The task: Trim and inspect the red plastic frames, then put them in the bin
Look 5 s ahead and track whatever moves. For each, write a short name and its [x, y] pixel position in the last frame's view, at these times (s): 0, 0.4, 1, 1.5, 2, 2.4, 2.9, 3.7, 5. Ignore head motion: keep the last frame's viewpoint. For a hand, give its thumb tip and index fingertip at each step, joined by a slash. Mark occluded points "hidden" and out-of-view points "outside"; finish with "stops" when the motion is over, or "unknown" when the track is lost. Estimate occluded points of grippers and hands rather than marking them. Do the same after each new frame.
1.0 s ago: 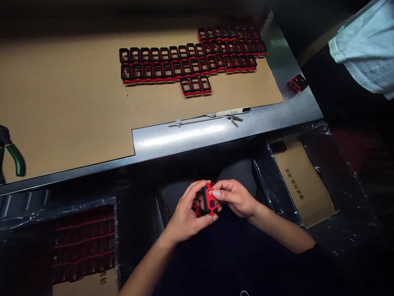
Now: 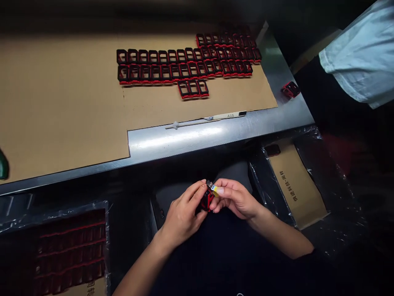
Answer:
red and black plastic frame: [207, 198] [201, 206] [198, 207] [210, 207] [209, 206] [210, 206] [217, 207] [193, 212] [185, 219]
red and black plastic frame: [187, 231] [188, 235] [190, 220] [197, 223] [196, 223] [196, 223] [197, 223] hidden hidden
metal nail clipper: [212, 187] [208, 229] [218, 229] [227, 220] [228, 216] [228, 216] [230, 218] [233, 152] [221, 130]
left hand: [202, 205]/[208, 182] [200, 223]/[205, 186] [210, 224]/[202, 185] [210, 223]/[214, 192] [210, 223]/[214, 190] [211, 223]/[214, 191] [215, 226]/[216, 192] [201, 228]/[187, 193] [204, 233]/[189, 197]
right hand: [215, 191]/[213, 195] [215, 239]/[211, 223] [228, 235]/[222, 222] [225, 226]/[223, 222] [223, 228]/[223, 225] [224, 229]/[223, 225] [224, 228]/[223, 226] [232, 160]/[236, 149] [195, 219]/[191, 210]

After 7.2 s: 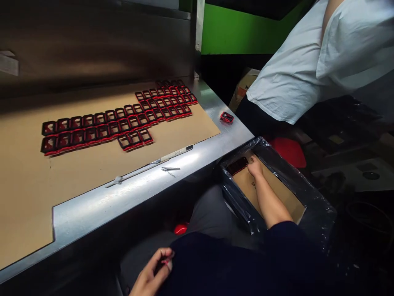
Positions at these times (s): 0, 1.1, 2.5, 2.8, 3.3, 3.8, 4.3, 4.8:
red and black plastic frame: [249, 160] [240, 166] stops
red and black plastic frame: [164, 263] [167, 257] [157, 264] [158, 264] [161, 256] [159, 263] stops
left hand: [170, 253]/[171, 250] [164, 281]/[151, 243] [166, 280]/[138, 248] [167, 279]/[142, 245] [153, 274]/[158, 241] [166, 279]/[162, 244] [164, 280]/[149, 250] [162, 277]/[134, 249]
right hand: [245, 157]/[247, 156] [169, 239]/[160, 246] [164, 262]/[164, 262] [159, 270]/[162, 262] [161, 271]/[162, 268] [167, 268]/[162, 272] [165, 263]/[153, 265] [173, 251]/[165, 253]

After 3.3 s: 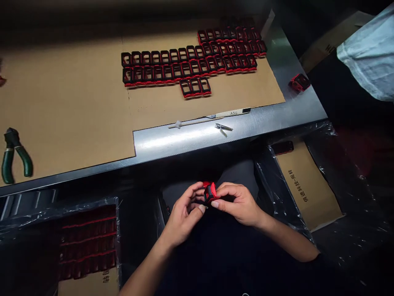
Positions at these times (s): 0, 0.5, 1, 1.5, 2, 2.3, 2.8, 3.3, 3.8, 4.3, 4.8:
red and black plastic frame: [209, 194] [208, 198] [210, 200] [211, 198] [214, 199] [217, 203] [214, 200] [213, 202] [190, 203] [189, 205] [208, 212]
metal nail clipper: [223, 128] [223, 128] [223, 128] [223, 128] [223, 128] [223, 128] [223, 128] [223, 128] [223, 130] [228, 132] [224, 217]
left hand: [204, 204]/[204, 184] [215, 211]/[209, 187] [212, 211]/[206, 185] [208, 208]/[197, 179] [210, 202]/[200, 205] [215, 211]/[194, 199] [215, 212]/[188, 176] [216, 214]/[213, 182] [203, 217]/[183, 183] [203, 224]/[183, 186] [210, 221]/[204, 188]
right hand: [212, 204]/[211, 203] [214, 204]/[211, 205] [214, 200]/[207, 197] [222, 194]/[216, 193] [210, 212]/[213, 201] [221, 203]/[215, 195] [218, 189]/[213, 192] [211, 189]/[216, 198] [222, 137]/[229, 125] [228, 135]/[231, 131] [225, 224]/[222, 226]

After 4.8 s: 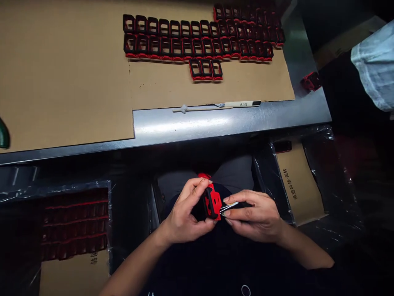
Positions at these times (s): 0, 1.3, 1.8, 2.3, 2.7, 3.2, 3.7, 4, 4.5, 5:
red and black plastic frame: [212, 202] [193, 200] [193, 203] [205, 207] [207, 211] [209, 216] [210, 217] [211, 217] [212, 219] [205, 214]
metal nail clipper: [229, 208] [219, 174] [225, 119] stops
left hand: [212, 212]/[211, 178] [203, 218]/[190, 180] [206, 215]/[181, 184] [211, 211]/[201, 191] [211, 215]/[205, 197] [211, 216]/[208, 200] [212, 219]/[209, 201] [214, 221]/[213, 203] [215, 222]/[213, 201] [218, 228]/[205, 191]
right hand: [228, 215]/[226, 217] [223, 178]/[221, 173] [219, 161]/[215, 156] [207, 201]/[205, 211] [213, 206]/[218, 218] [216, 210]/[228, 216] [217, 214]/[224, 222] [215, 212]/[228, 217] [221, 216]/[229, 224] [222, 182]/[212, 185]

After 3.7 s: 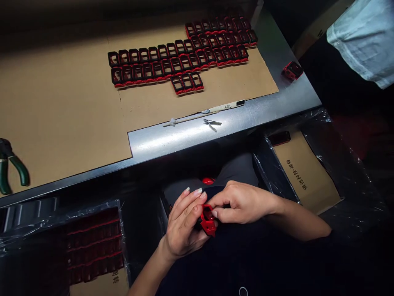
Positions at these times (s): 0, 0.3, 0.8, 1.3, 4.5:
red frame with dark watch face: [292, 72] [292, 72] [292, 72] [292, 72] [257, 100]
left hand: [212, 221]/[201, 205] [214, 224]/[205, 206] [216, 224]/[205, 205] [218, 230]/[199, 196] [181, 185]/[176, 168]
right hand: [215, 216]/[222, 223] [213, 215]/[226, 217] [220, 217]/[228, 224] [216, 184]/[209, 189] [248, 109]/[247, 93]

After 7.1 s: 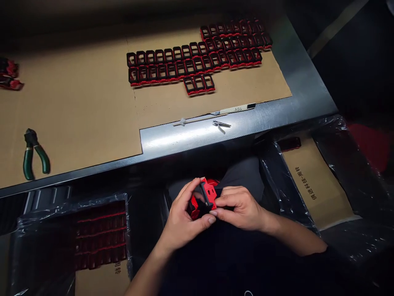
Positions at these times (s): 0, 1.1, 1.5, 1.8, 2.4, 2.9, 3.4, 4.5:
metal nail clipper: [221, 125] [221, 125] [221, 125] [221, 125] [221, 125] [224, 125] [231, 208] [230, 214]
red and black plastic frame: [209, 194] [213, 200] [214, 201] [212, 201] [211, 201] [204, 202] [217, 206] [215, 207]
red and black plastic frame: [194, 206] [201, 209] [200, 205] [199, 204] [200, 208] [191, 210] [203, 211] [202, 213]
left hand: [212, 213]/[201, 179] [212, 209]/[195, 196] [223, 220]/[191, 179] [220, 219]/[196, 175] [218, 214]/[205, 181] [211, 219]/[196, 185] [223, 222]/[213, 187] [224, 227]/[211, 189]
right hand: [212, 212]/[212, 215] [214, 212]/[208, 197] [219, 200]/[209, 196] [218, 196]/[210, 196] [214, 203]/[219, 202] [225, 131]/[228, 124] [233, 218]/[228, 216] [230, 223]/[225, 222]

